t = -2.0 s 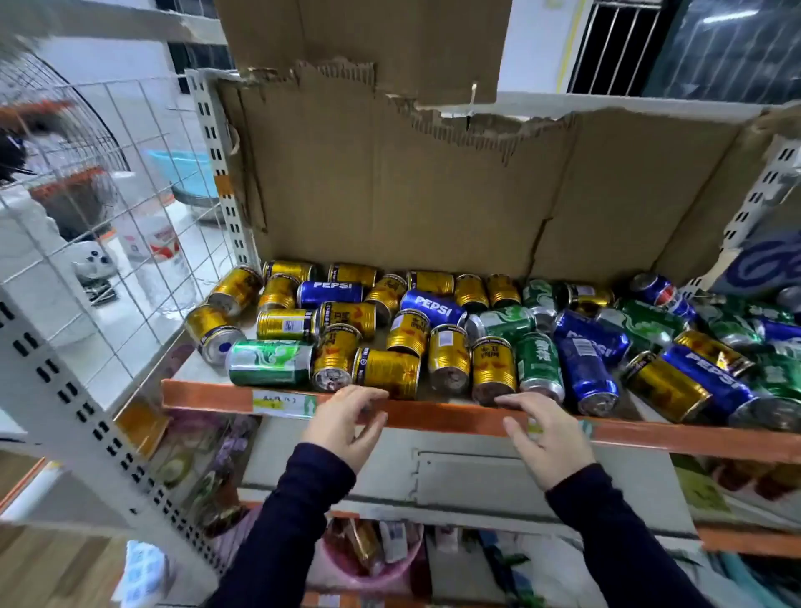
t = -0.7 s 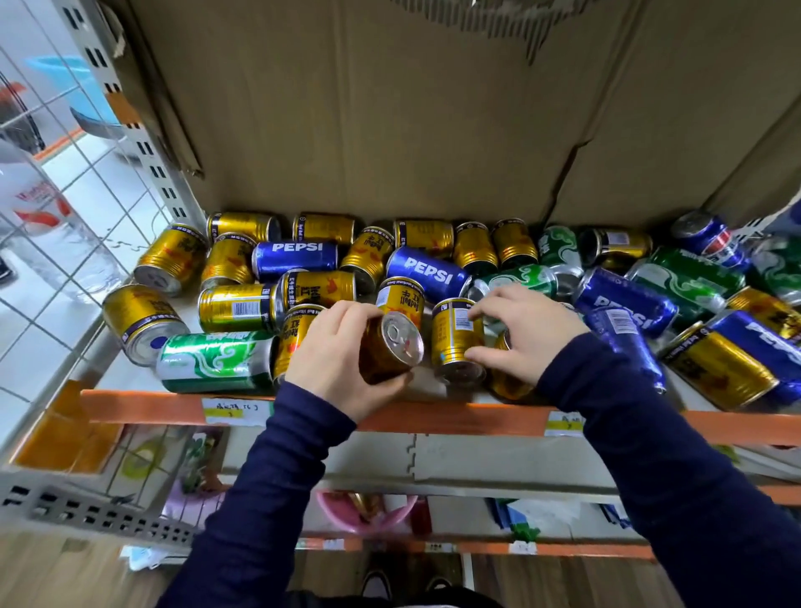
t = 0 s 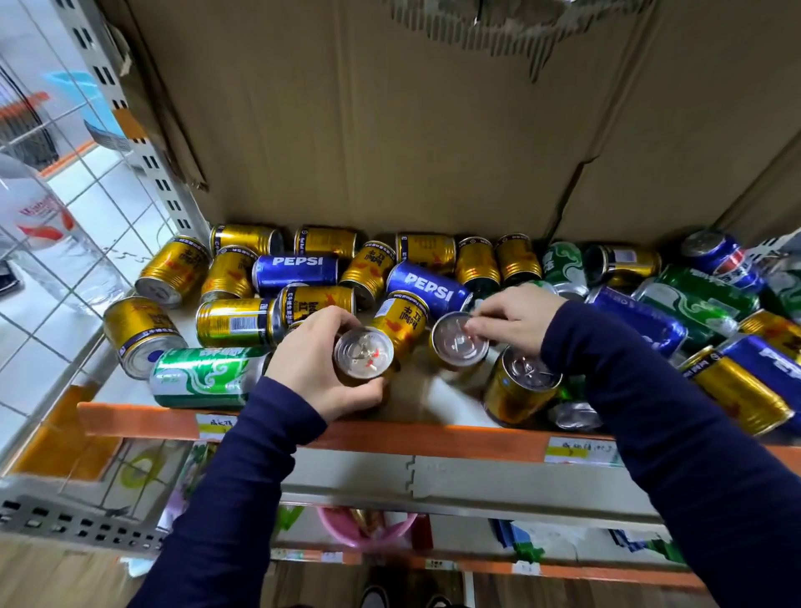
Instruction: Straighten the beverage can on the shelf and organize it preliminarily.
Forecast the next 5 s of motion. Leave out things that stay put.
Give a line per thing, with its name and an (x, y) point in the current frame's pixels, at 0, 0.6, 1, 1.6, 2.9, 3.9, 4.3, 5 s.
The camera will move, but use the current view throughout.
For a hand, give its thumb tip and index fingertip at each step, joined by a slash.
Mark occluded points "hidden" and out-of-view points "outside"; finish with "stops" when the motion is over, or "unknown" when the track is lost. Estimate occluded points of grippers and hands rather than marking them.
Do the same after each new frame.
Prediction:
gold can: (458, 347) (452, 362) stops
gold can: (399, 321) (404, 319) (395, 304) (394, 329) stops
blue Pepsi can: (428, 290) (426, 289) (428, 287) (456, 278) (393, 249) stops
blue Pepsi can: (297, 272) (297, 272) (297, 272) (297, 272) (290, 271) (302, 255) stops
gold can: (315, 305) (315, 305) (315, 305) (315, 305) (315, 305) (307, 306) (316, 307) (299, 291)
green Sprite can: (208, 377) (208, 377) (208, 377) (208, 377) (208, 377) (208, 377) (208, 377) (231, 382)
left hand: (388, 381)/(361, 326) (415, 344)/(381, 317) (408, 312)/(379, 280) (419, 334)/(401, 286) (233, 298)/(235, 286) (211, 340)/(211, 297) (237, 322)/(248, 276) (235, 420)/(257, 340)
right hand: (463, 328)/(474, 336) (456, 293)/(460, 276) (438, 314)/(450, 277) (442, 249)/(447, 240) (296, 289)/(325, 262) (319, 297)/(318, 276) (346, 330)/(319, 279) (288, 301)/(299, 265)

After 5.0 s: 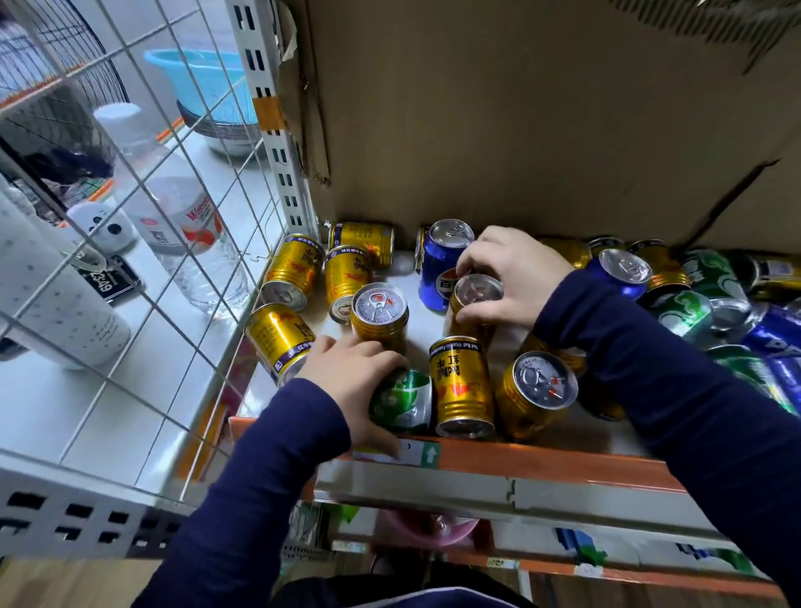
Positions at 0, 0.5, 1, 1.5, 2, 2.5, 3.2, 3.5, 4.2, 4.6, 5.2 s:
green Sprite can: (382, 399) (341, 364) (348, 367) (343, 375) stops
gold can: (461, 386) (456, 389) (444, 375) stops
gold can: (505, 264) (505, 264) (505, 264) (506, 278) (511, 275) (523, 289) (528, 277) stops
gold can: (362, 242) (362, 242) (362, 242) (362, 242) (362, 242) (362, 242) (368, 246) (375, 250) (382, 237) stops
gold can: (431, 246) (431, 246) (431, 246) (431, 246) (431, 246) (431, 246) (446, 246) (478, 235) (495, 236) stops
left hand: (407, 444)/(409, 354) (368, 391)/(341, 320) (373, 394)/(343, 327) (358, 261)/(331, 259) (381, 284)/(335, 256) (371, 243)/(326, 242) (384, 231)/(374, 204) (367, 243)/(380, 223) (386, 247)/(370, 213) (468, 196)/(460, 173) (719, 265)/(711, 244)
right hand: (454, 316)/(458, 275) (442, 412)/(426, 349) (434, 346)/(423, 334) (503, 258)/(515, 248) (492, 267)/(516, 245) (488, 281)/(505, 261) (467, 252)/(462, 227) (478, 242)/(487, 213) (522, 213)/(520, 218) (652, 219)/(645, 218) (755, 339)/(751, 332)

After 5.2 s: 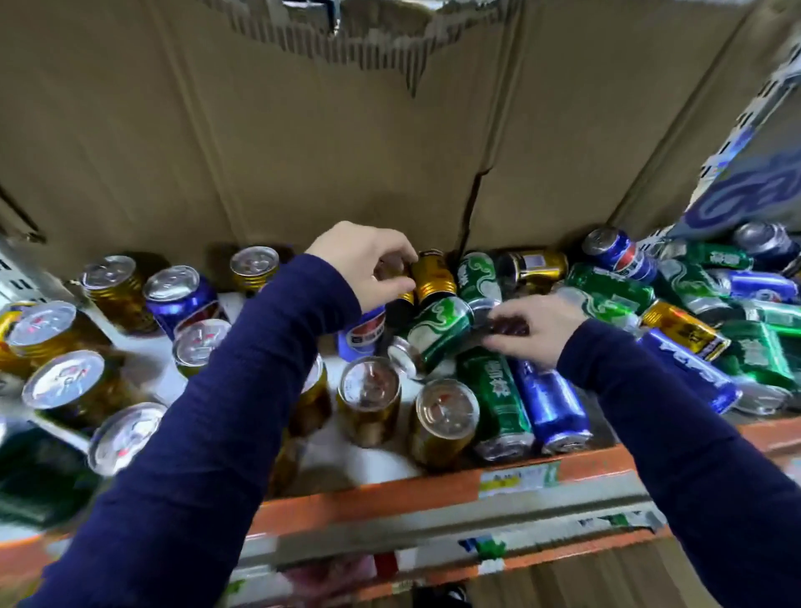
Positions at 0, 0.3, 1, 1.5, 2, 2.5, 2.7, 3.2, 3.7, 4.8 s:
green Sprite can: (496, 404) (495, 405) (496, 359) stops
blue Pepsi can: hidden (555, 320) (552, 325) (550, 327) (547, 319) (549, 306) (538, 309) (540, 302) stops
gold can: (390, 272) (390, 272) (390, 272) (390, 272) (390, 272) (390, 272) (390, 284) (394, 282) (398, 286) (397, 274)
green Sprite can: (478, 281) (478, 281) (478, 281) (478, 281) (478, 281) (478, 281) (478, 281) (487, 267) (490, 257) (494, 257)
left hand: (416, 280)/(415, 259) (436, 311)/(436, 298) (462, 324)/(428, 302) (450, 340)/(438, 283) (446, 338)/(422, 289) (438, 256)/(434, 245) (418, 257)/(414, 243) (399, 298)/(407, 262) (398, 257)/(401, 254) (336, 257)/(338, 246)
right hand: (482, 341)/(487, 333) (475, 380)/(469, 345) (505, 381)/(477, 313) (572, 343)/(538, 299) (569, 354)/(542, 298) (531, 300)/(534, 280) (497, 298)/(494, 263) (489, 257)/(487, 247) (477, 231)/(476, 215) (455, 237)/(437, 226)

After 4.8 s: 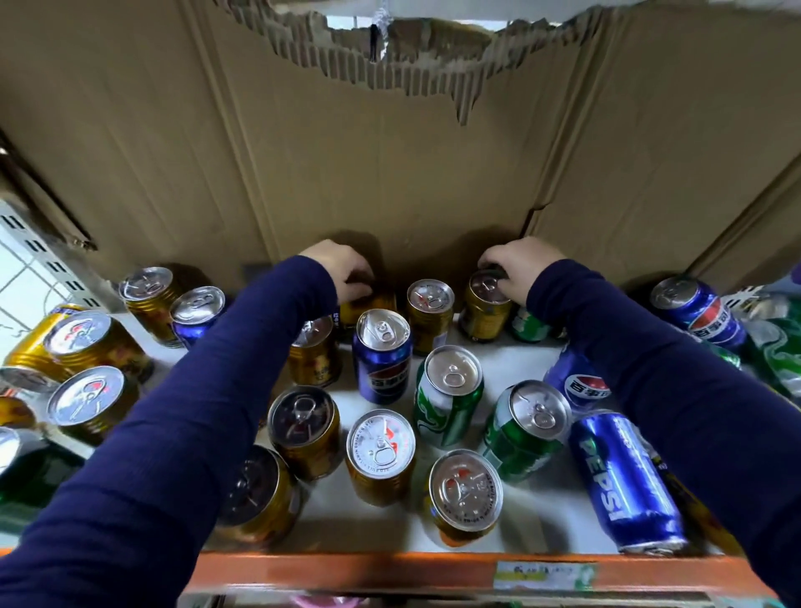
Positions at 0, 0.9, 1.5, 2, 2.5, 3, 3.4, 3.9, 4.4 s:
gold can: (365, 307) (374, 284) (348, 317) (347, 307) (346, 297) stops
blue Pepsi can: (625, 481) (625, 481) (633, 491) (623, 480) (614, 473) (658, 492) (663, 487) (669, 481) (669, 481)
blue Pepsi can: (782, 467) (782, 467) (782, 467) (782, 467) (782, 467) (782, 467) (772, 459) outside outside
gold can: (695, 501) (695, 501) (695, 501) (695, 501) (695, 501) (695, 501) (695, 501) (711, 475) (726, 491)
left hand: (366, 286)/(371, 273) (379, 312)/(377, 254) (377, 288)/(341, 292) (433, 302)/(416, 302) (536, 371)/(513, 357) (581, 398)/(544, 367) (758, 459)/(735, 433) (758, 545)/(751, 510) (796, 528)/(746, 453)
right hand: (499, 275)/(480, 260) (610, 380)/(597, 365) (598, 463)/(602, 411) (627, 447)/(610, 389) (602, 510)/(599, 407) (620, 517)/(600, 409) (786, 511)/(782, 440) outside (795, 425)/(780, 388)

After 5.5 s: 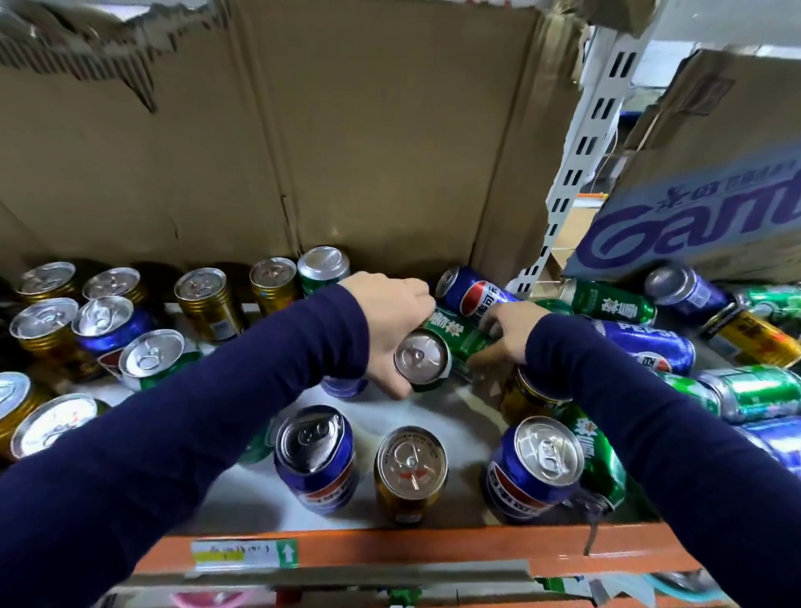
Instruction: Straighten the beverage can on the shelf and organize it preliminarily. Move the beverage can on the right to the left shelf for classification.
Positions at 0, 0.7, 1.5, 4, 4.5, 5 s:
green Sprite can: (461, 336) (475, 358) stops
blue Pepsi can: (476, 295) (469, 306) (500, 298) hidden hidden hidden
left hand: (410, 394)/(415, 327) (390, 297)/(396, 278) (405, 310)/(394, 259) outside outside outside
right hand: (466, 365)/(477, 328) (461, 303)/(466, 282) (465, 285)/(495, 280) outside outside (24, 300)/(46, 289)

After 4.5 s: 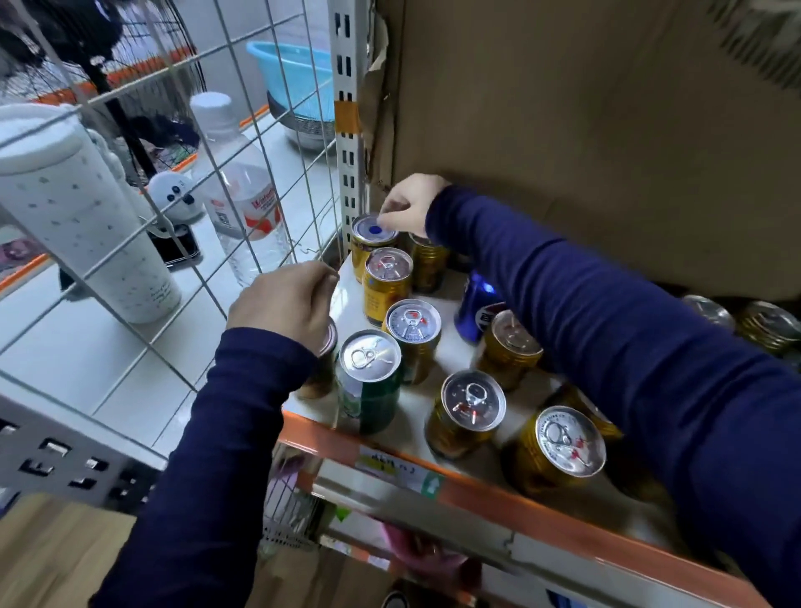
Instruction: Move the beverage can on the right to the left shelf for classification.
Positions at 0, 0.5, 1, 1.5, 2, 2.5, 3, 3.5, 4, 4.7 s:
gold can: (372, 244) (427, 258) hidden hidden hidden hidden hidden hidden hidden hidden
left hand: (330, 272)/(333, 277) (642, 333)/(616, 319) outside outside outside outside outside outside outside outside
right hand: (375, 218)/(387, 222) outside/(792, 325) outside outside outside outside outside outside outside outside

